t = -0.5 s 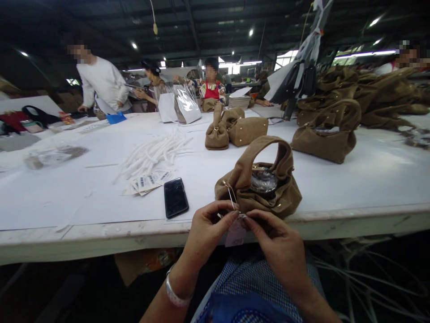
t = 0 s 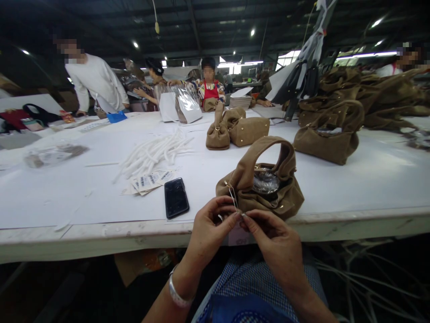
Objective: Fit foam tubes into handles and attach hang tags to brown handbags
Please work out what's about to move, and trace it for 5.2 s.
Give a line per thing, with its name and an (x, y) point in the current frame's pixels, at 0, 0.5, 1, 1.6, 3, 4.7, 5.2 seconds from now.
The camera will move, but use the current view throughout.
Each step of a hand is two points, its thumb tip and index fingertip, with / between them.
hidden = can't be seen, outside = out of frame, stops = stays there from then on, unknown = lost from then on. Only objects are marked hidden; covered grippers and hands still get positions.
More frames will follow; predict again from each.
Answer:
brown suede handbag: (261, 187) (261, 187) (261, 187) (261, 187) (262, 193) (259, 192) (261, 196)
white barcode hang tag: (239, 234) (243, 237) (240, 233) (274, 193) (260, 187) (261, 184) hidden
left hand: (241, 213)/(233, 202) (238, 222)/(243, 208) (233, 223)/(228, 203) (228, 195)/(227, 187) (250, 173)/(255, 168) (256, 174)/(256, 173) (256, 179)/(261, 179)
right hand: (245, 219)/(246, 215) (245, 219)/(244, 216) (251, 235)/(250, 226) (295, 200)/(278, 189) (276, 193)/(260, 187) (272, 193)/(256, 182) unknown

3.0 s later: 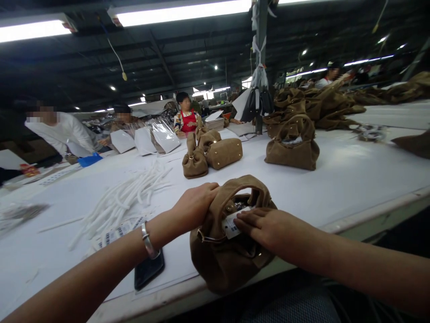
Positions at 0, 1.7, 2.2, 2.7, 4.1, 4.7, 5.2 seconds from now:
brown suede handbag: (232, 238) (232, 235) (233, 244) (232, 245) (257, 248) (272, 259) (270, 261)
left hand: (221, 208)/(227, 201) (228, 207)/(230, 205) (228, 216)/(233, 214) (242, 238)/(247, 214) (240, 241)/(250, 209) (240, 243)/(250, 210) (246, 232)/(241, 209)

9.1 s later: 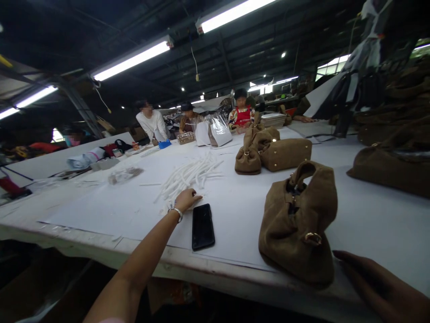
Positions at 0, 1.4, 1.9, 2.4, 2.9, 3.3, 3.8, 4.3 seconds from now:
brown suede handbag: (298, 224) (295, 232) (296, 235) (295, 235) (295, 235) (289, 235) (294, 239) (297, 243)
white foam tube: hidden hidden (211, 168) (249, 116) outside outside outside (381, 238)
left hand: (200, 194)/(196, 192) (217, 175)/(215, 171) (218, 170)/(216, 168) (258, 117)/(258, 110) (315, 139)/(326, 118) (313, 186)/(315, 166) (305, 183)/(310, 171) (299, 187)/(304, 175)
right hand: (345, 267)/(336, 255) (332, 258)/(326, 248) (328, 255)/(324, 245) (373, 207)/(366, 184) outside outside (374, 211)/(384, 204) (346, 211)/(343, 198)

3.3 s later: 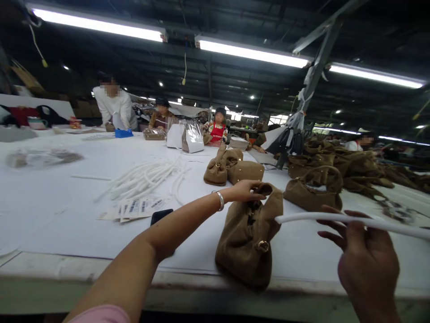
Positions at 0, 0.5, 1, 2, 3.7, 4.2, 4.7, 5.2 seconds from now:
brown suede handbag: (247, 239) (250, 243) (251, 246) (250, 257) (261, 263) (260, 269) (260, 261) (258, 262)
white foam tube: (353, 220) (327, 232) (303, 236) (297, 238) (309, 255) (316, 263) (310, 255) (324, 263)
left hand: (266, 200)/(269, 185) (261, 197)/(265, 188) (257, 199)/(261, 191) (257, 208)/(265, 197) (266, 208)/(269, 198) (273, 214)/(285, 191) (273, 206)/(285, 198) (271, 203)/(277, 197)
right hand: (352, 217)/(346, 209) (300, 219)/(303, 215) (287, 218)/(286, 209) (279, 215)/(280, 205) (272, 209)/(266, 199) (289, 225)/(279, 210) (281, 218)/(276, 206) (300, 231)/(290, 215)

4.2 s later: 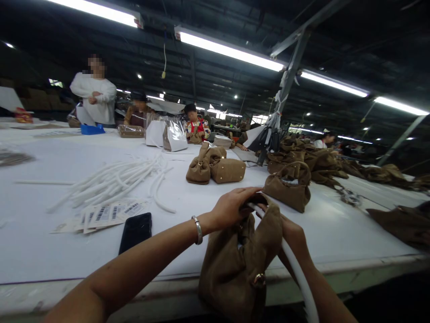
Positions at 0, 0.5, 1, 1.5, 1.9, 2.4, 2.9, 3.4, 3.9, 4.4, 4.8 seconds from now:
brown suede handbag: (239, 265) (235, 257) (232, 258) (231, 259) (236, 261) (231, 262) (218, 250) (200, 228) (203, 238) (236, 124) (225, 129)
white foam tube: (288, 251) (283, 245) (293, 251) (273, 260) (276, 213) (265, 209) (252, 204) hidden hidden hidden hidden
left hand: (251, 209)/(261, 187) (251, 202)/(262, 193) (249, 198)/(255, 192) (250, 198)/(255, 193) (253, 226)/(253, 223) (249, 245)/(243, 228) (243, 206)/(239, 208) (220, 184)/(228, 171) (223, 205)/(218, 204) (244, 110)/(241, 110) (246, 203)/(249, 202)
right hand: (265, 219)/(257, 205) (258, 212)/(254, 201) (274, 223)/(266, 209) (274, 262)/(255, 244) (267, 226)/(261, 220) (258, 226)/(248, 227) (251, 239)/(241, 243) (257, 206)/(254, 193) (251, 225)/(245, 224) (254, 223)/(246, 222) (254, 221)/(247, 220)

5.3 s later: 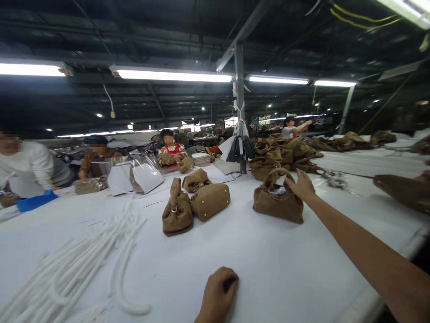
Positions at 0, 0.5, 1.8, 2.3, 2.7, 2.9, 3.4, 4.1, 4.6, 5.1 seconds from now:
brown suede handbag: (278, 200) (268, 210) (214, 320) (214, 320) (214, 320) (214, 320) (214, 320) (214, 320) (215, 307) (213, 303)
left hand: (234, 284)/(240, 283) (233, 274)/(235, 273) outside (86, 318)/(81, 313) (49, 313)/(51, 297) (57, 316)/(64, 294) outside outside outside/(163, 318) outside/(162, 315)
right hand: (286, 177)/(294, 169) (270, 182)/(272, 182) unknown

